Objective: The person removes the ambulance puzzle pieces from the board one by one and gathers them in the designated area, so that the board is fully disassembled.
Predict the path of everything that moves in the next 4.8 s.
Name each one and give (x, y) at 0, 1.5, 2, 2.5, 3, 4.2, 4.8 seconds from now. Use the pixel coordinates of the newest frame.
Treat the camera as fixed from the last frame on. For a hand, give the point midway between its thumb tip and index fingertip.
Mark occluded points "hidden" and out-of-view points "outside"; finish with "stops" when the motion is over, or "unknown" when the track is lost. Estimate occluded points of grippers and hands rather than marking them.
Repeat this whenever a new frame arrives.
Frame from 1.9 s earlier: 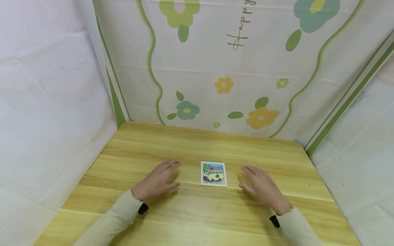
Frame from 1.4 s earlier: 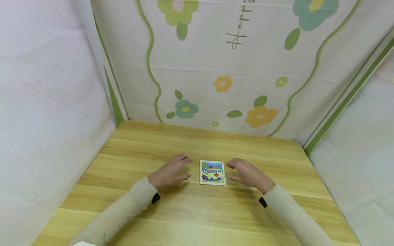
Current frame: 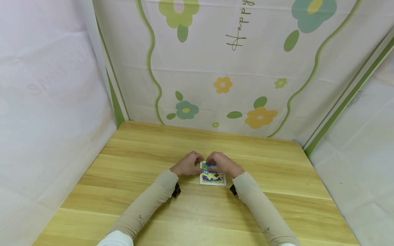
green tree puzzle piece: (205, 165) (205, 166) (205, 165) (205, 165) (207, 164) (233, 167) (234, 169)
right hand: (206, 168) (208, 167) (208, 166) (206, 163) (209, 162) (235, 164) (235, 166)

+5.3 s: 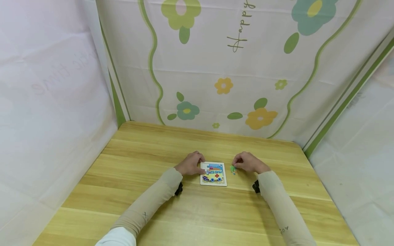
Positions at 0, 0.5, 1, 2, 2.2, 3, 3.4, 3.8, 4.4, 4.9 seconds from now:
blue and red puzzle piece: (213, 167) (213, 167) (213, 167) (213, 167) (213, 167) (212, 167) (212, 167) (212, 167) (213, 166) (228, 166)
right hand: (234, 167) (225, 165) (214, 169) (215, 169) (216, 170) (216, 170) (216, 169) (215, 167) (216, 165) (231, 165)

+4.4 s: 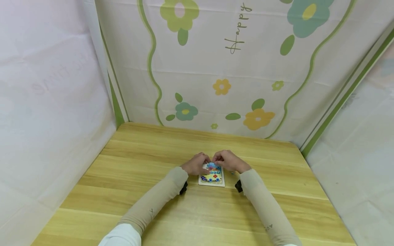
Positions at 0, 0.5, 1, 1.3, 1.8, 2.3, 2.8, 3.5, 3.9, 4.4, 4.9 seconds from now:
blue and red puzzle piece: (212, 165) (227, 165) (246, 168) stops
right hand: (214, 165) (229, 165) (250, 167) (250, 169) (248, 169) (248, 168) (238, 165) (220, 168) stops

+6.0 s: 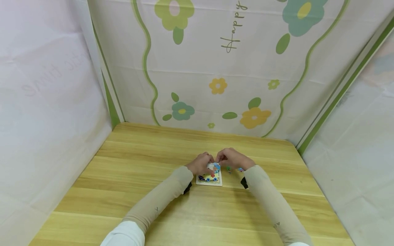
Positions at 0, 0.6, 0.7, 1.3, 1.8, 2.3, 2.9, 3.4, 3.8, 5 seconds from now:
blue sky corner puzzle piece: (217, 166) (236, 167) (240, 167) (257, 169) stops
left hand: (214, 170) (215, 170) (215, 170) (215, 170) (215, 170) (215, 170) (204, 168) (203, 173) stops
right hand: (219, 165) (238, 166) (243, 166) (259, 168) (259, 169) (258, 170) (237, 167) (213, 171) (204, 174) (204, 173)

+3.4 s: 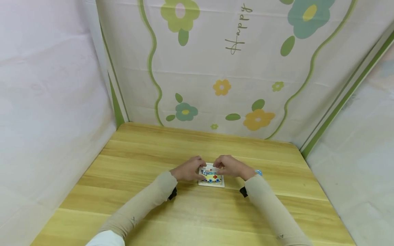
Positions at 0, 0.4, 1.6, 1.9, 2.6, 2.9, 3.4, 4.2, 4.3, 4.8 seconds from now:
ambulance windshield puzzle piece: (204, 174) (204, 174) (205, 173) (204, 172) (205, 171) (212, 169) (232, 171) (234, 179) stops
right hand: (215, 172) (207, 175) (207, 173) (207, 174) (207, 172) (214, 169) (234, 172) (237, 178) stops

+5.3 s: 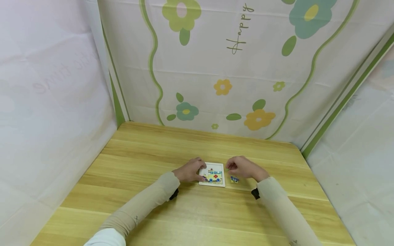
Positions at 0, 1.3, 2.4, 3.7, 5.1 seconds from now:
yellow ambulance window puzzle piece: (211, 174) (211, 174) (212, 173) (216, 174) (247, 179)
right hand: (228, 172) (214, 173) (214, 171) (217, 171) (249, 175)

